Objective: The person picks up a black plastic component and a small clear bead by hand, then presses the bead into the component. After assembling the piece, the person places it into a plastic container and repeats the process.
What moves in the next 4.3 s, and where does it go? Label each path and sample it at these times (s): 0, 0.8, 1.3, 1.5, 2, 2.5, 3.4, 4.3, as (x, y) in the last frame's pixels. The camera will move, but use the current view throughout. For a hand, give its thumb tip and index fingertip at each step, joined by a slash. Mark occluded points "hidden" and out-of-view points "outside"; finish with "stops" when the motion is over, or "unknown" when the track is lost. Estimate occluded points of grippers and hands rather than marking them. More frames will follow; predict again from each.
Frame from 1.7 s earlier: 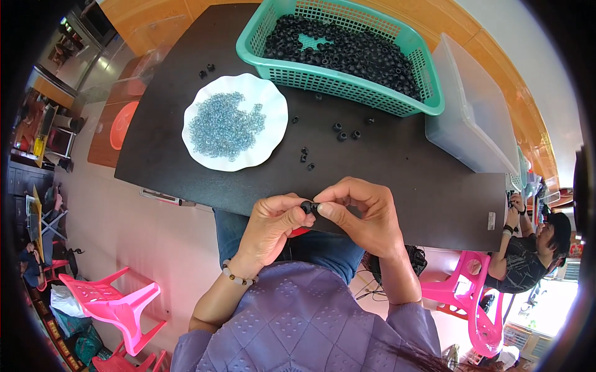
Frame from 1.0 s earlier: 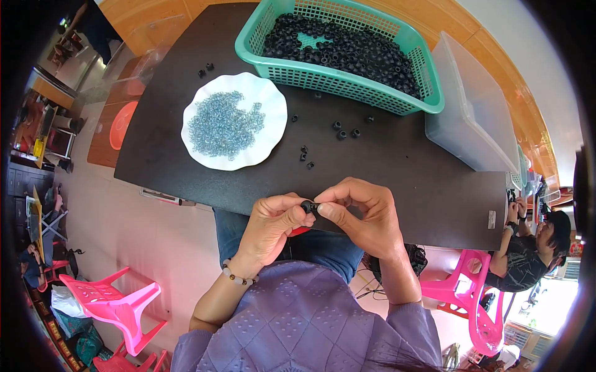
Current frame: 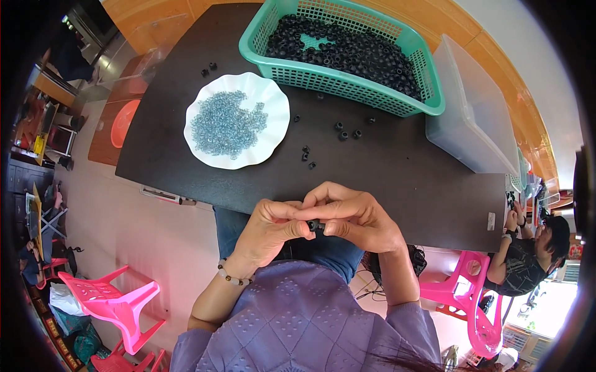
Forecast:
black plastic barrel housing: (313, 225) (314, 223) (316, 244) (315, 243) (307, 223) (309, 220) (316, 222) (399, 139)
small black plastic plunger: (321, 226) (320, 223) (323, 243) (321, 238) (316, 225) (318, 222) hidden hidden
left hand: (306, 229)/(317, 218) (307, 226)/(316, 217) (312, 248)/(316, 235) (313, 247)/(315, 236) (303, 230)/(308, 219) (305, 225)/(310, 219) (312, 224)/(317, 220) (292, 184)/(302, 189)
right hand: (324, 233)/(302, 217) (322, 229)/(304, 215) (322, 248)/(306, 233) (318, 247)/(304, 236) (327, 226)/(298, 209) (329, 215)/(303, 203) (325, 225)/(303, 216) (405, 149)/(402, 135)

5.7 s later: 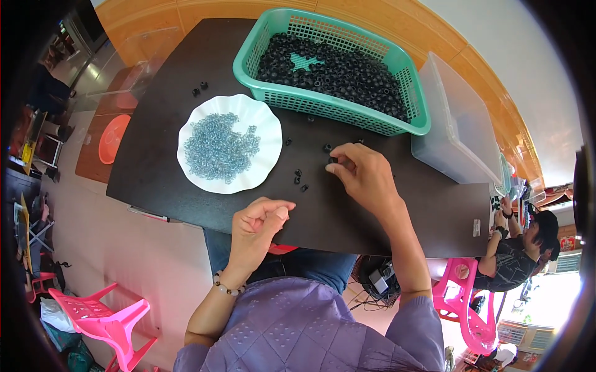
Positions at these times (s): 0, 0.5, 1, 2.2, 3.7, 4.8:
black plastic barrel housing: (332, 161) (306, 230) (302, 238) (284, 239) (260, 233) (240, 230)
small black plastic plunger: (288, 142) (288, 142) (288, 142) (288, 142) hidden (266, 131)
left hand: (283, 210)/(292, 209) (291, 223)/(308, 217) (290, 228)/(302, 231) (279, 237)/(293, 232) (256, 229)/(270, 228) (243, 228)/(257, 226)
right hand: (334, 169)/(338, 156) (311, 238)/(307, 218) (306, 245)/(302, 224) (295, 249)/(289, 225) (302, 137)/(298, 128) (269, 136)/(266, 132)

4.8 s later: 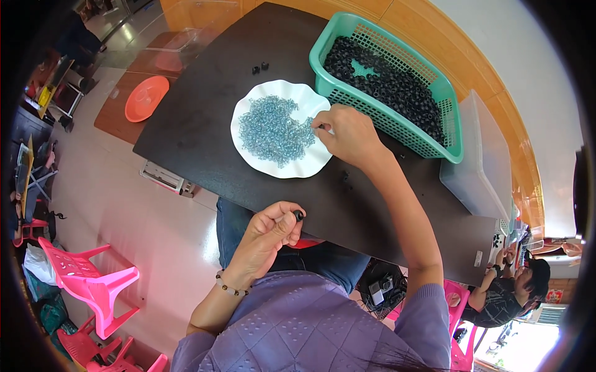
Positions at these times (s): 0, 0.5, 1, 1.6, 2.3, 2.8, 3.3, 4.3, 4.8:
small black plastic plunger: (322, 126) hidden hidden hidden (308, 151) (300, 151) (292, 151) hidden hidden
right hand: (323, 131)/(321, 127) (324, 124)/(325, 125) (304, 110)/(295, 106) (320, 127)/(314, 124) (311, 155)/(310, 151) (298, 171)/(294, 169) (294, 156)/(295, 153) (300, 149)/(303, 147) (316, 139)/(316, 140)

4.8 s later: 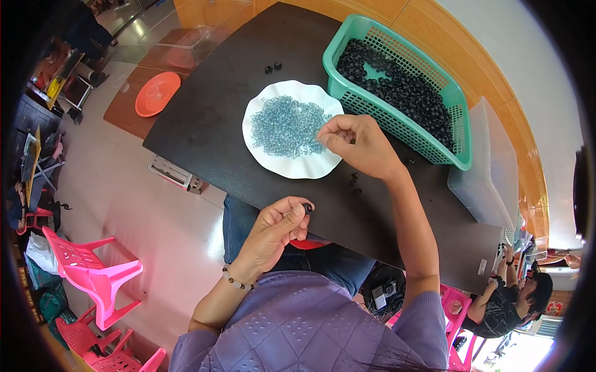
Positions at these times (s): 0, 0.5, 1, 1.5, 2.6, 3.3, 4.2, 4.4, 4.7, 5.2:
black plastic barrel housing: (306, 207) (309, 175) (329, 194) (343, 199) (357, 204) (359, 203) (362, 216) (364, 218) (358, 217) (368, 228)
small silvery bead-like spring: hidden (322, 170) (335, 192) (345, 200) (368, 214) (368, 211) (377, 220) (374, 222) (366, 222) (364, 224)
left hand: (300, 205)/(311, 208) (296, 174)/(310, 171) (319, 194)/(330, 189) (332, 197)/(343, 197) (359, 204)/(361, 200) (358, 207)/(359, 194) (357, 213)/(366, 213) (358, 215)/(367, 214) (357, 216)/(363, 213) (364, 227)/(370, 222)
right hand: (327, 141)/(326, 142) (333, 167)/(330, 169) (341, 191)/(342, 194) (362, 193)/(358, 195) (373, 218)/(375, 212) (370, 222)/(379, 213) (380, 225)/(387, 220) (378, 227)/(386, 222) stops

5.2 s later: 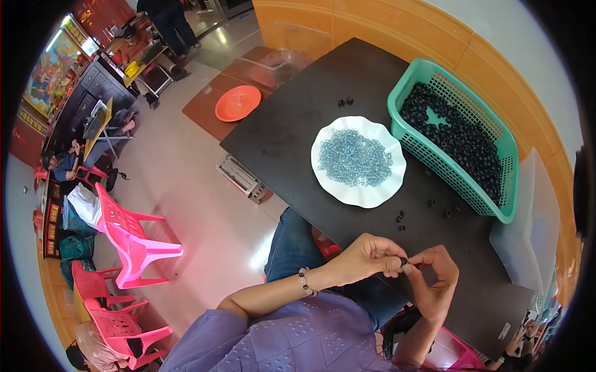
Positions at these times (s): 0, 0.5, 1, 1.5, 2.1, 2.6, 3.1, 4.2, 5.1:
black plastic barrel housing: (402, 262) (401, 262) (396, 261) (391, 253) (390, 253) (390, 254) hidden (392, 252) (395, 256)
small black plastic plunger: (413, 264) (413, 265) (412, 265) (435, 254) (425, 262) (420, 265) (417, 265) (423, 248) (413, 261)
left hand: (399, 260)/(406, 258) (395, 259)/(403, 256) (390, 257)/(399, 257) (385, 250)/(393, 254) stops
right hand: (409, 266)/(416, 261) (403, 269)/(409, 265) (401, 269)/(409, 260) (446, 254)/(426, 242) (432, 265)/(429, 248) (427, 268)/(424, 258) (421, 268)/(422, 258) (428, 247)/(422, 246) (418, 262)/(417, 257)

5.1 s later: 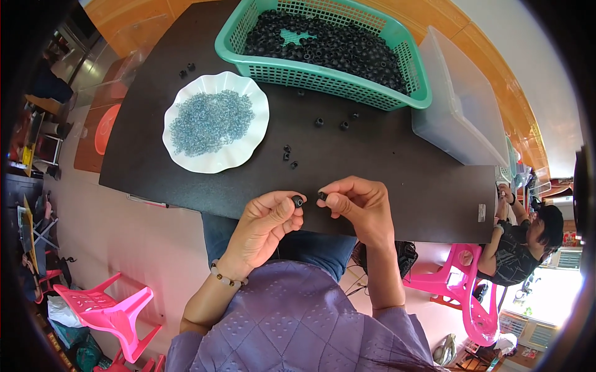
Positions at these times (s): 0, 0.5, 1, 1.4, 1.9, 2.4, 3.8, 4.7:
black plastic barrel housing: (297, 201) (298, 203) (299, 205) (301, 208) (303, 211) (303, 217) (303, 233) (302, 226)
small black plastic plunger: (322, 196) (330, 198) (314, 207) (310, 208) (310, 212) (312, 216) (311, 233) (312, 227)
left hand: (284, 201)/(300, 198) (286, 202)/(300, 201) (287, 205)/(301, 202) (288, 207)/(301, 204) (290, 210)/(300, 205) (294, 216)/(301, 214) (298, 231)/(303, 228) (295, 227)/(302, 228)
right hand: (327, 195)/(325, 190) (332, 199)/(333, 192) (317, 211)/(317, 200) (314, 214)/(315, 203) (315, 216)/(315, 205) (316, 218)/(317, 209) (310, 239)/(298, 222) (322, 221)/(295, 206)

